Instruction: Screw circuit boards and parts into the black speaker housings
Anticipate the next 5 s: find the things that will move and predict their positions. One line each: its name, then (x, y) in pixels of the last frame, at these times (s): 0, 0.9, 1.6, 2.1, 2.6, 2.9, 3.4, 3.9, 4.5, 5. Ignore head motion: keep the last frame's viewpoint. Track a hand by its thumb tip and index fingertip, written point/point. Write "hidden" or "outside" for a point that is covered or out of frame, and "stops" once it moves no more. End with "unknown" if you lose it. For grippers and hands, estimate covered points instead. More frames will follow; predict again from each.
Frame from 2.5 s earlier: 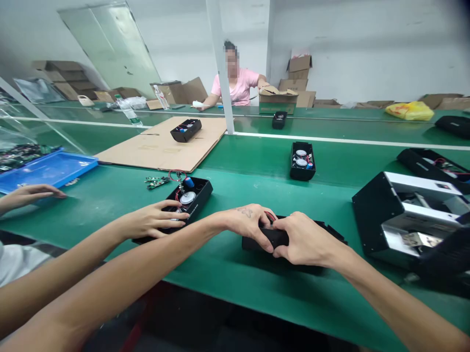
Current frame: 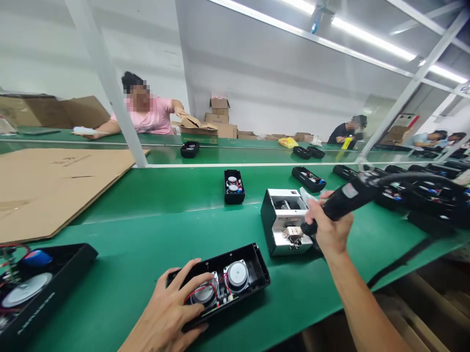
black electric screwdriver: (342, 201) (247, 269) (230, 274) (231, 262) (313, 256) (294, 222) stops
left hand: (196, 313)/(199, 315) (211, 329)/(208, 320) (213, 318)/(210, 313) (212, 321)/(210, 314) (209, 329)/(201, 324) stops
right hand: (309, 200)/(321, 199) (225, 273)/(232, 262) (188, 290)/(199, 280) (192, 279)/(201, 273) (293, 241)/(299, 230) (274, 256)/(285, 236) (249, 300)/(235, 307) (248, 299)/(234, 306) (249, 299)/(233, 301) (295, 231)/(298, 221)

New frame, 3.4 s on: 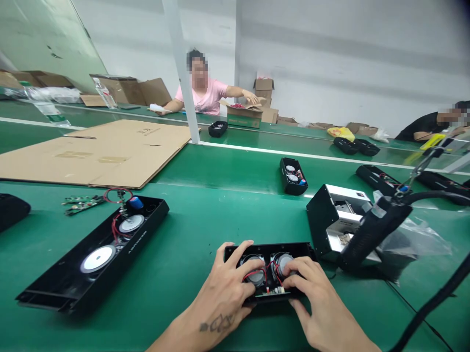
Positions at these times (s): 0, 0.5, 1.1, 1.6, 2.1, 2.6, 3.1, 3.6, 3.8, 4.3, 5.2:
black electric screwdriver: (375, 231) (375, 231) (375, 231) (374, 228) (427, 245) (456, 219) outside (428, 275) (416, 270) (428, 282) (399, 282)
right hand: (299, 296)/(285, 297) (298, 294)/(284, 296) (300, 295)/(283, 291) (371, 243)/(372, 231) (380, 242)/(396, 229) (381, 217)/(400, 210) (422, 272)/(422, 245) (344, 264)/(353, 247) (337, 262)/(343, 244) (333, 266)/(342, 248) (323, 269)/(337, 247)

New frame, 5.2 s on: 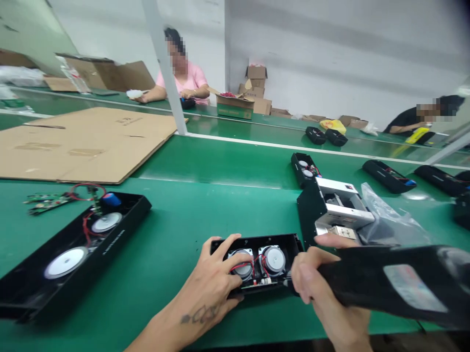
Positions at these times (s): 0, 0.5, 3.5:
black speaker housing with two drivers: (257, 264) (253, 263) (261, 211)
black electric screwdriver: (386, 282) (310, 288) (456, 255)
left hand: (246, 296)/(239, 290) (246, 300)/(240, 291) (242, 224)/(240, 215)
right hand: (309, 266)/(324, 243) (268, 274)/(285, 242) (404, 239)/(407, 237)

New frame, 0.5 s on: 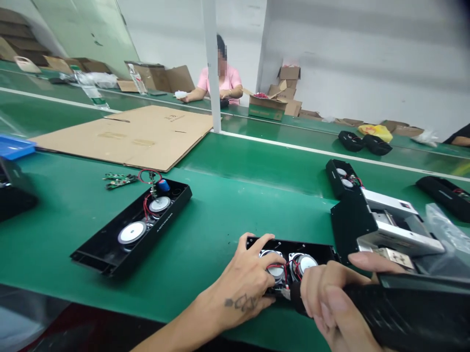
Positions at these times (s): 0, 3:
black speaker housing with two drivers: (290, 268) (299, 216)
black electric screwdriver: (400, 315) outside
left hand: (277, 303)/(270, 292) (275, 225)/(273, 216)
right hand: (330, 285)/(352, 255) outside

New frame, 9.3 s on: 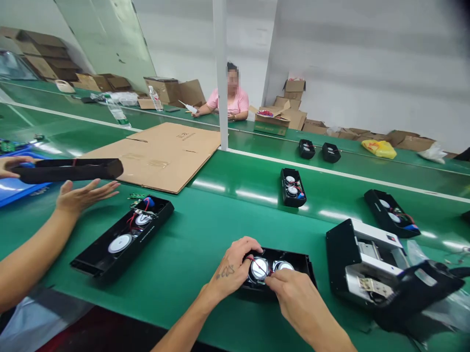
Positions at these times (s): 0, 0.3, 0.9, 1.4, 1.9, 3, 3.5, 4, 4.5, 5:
black speaker housing with two drivers: (278, 273) (278, 276) (276, 278) (274, 265) (277, 261) (277, 262) (278, 262) (277, 263) (274, 276) (275, 271)
black electric screwdriver: (417, 295) (417, 295) (417, 295) (417, 295) (417, 295) (417, 295) (417, 295) (417, 295) (409, 291) outside
left hand: (250, 259)/(263, 255) (255, 314)/(262, 285) (253, 298)/(261, 301) (258, 277)/(263, 260) (259, 274)/(263, 260) (259, 282)/(263, 257) (258, 281)/(263, 255) (259, 281)/(261, 259) (248, 289)/(252, 293) (249, 282)/(253, 287)
right hand: (281, 282)/(267, 292) (283, 297)/(269, 304) (275, 305)/(260, 291) (271, 274)/(266, 263) (269, 276)/(264, 265) (266, 277)/(261, 270) (264, 281)/(262, 268) (266, 282)/(261, 271) (399, 286)/(405, 282) outside

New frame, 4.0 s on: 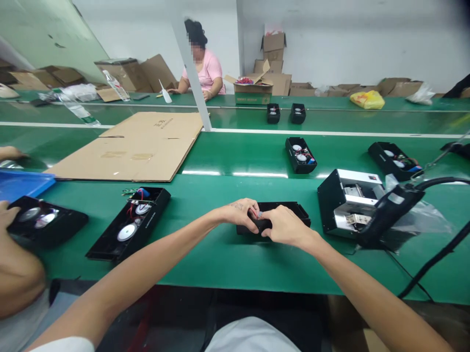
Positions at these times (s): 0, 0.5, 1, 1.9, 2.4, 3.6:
black speaker housing with two drivers: (272, 219) (273, 230) (272, 227) (280, 233) stops
black electric screwdriver: (389, 213) (383, 214) outside (390, 246) (374, 239) (382, 243)
left hand: (258, 235)/(258, 219) (251, 244)/(254, 246) (251, 239)/(255, 242) (261, 250)/(263, 249) (258, 249)/(263, 247) (262, 248)/(261, 246)
right hand: (264, 235)/(259, 227) (375, 212)/(381, 210) (437, 206)/(459, 208) (340, 232)/(348, 231) (326, 228)/(334, 227) (331, 227)/(338, 227)

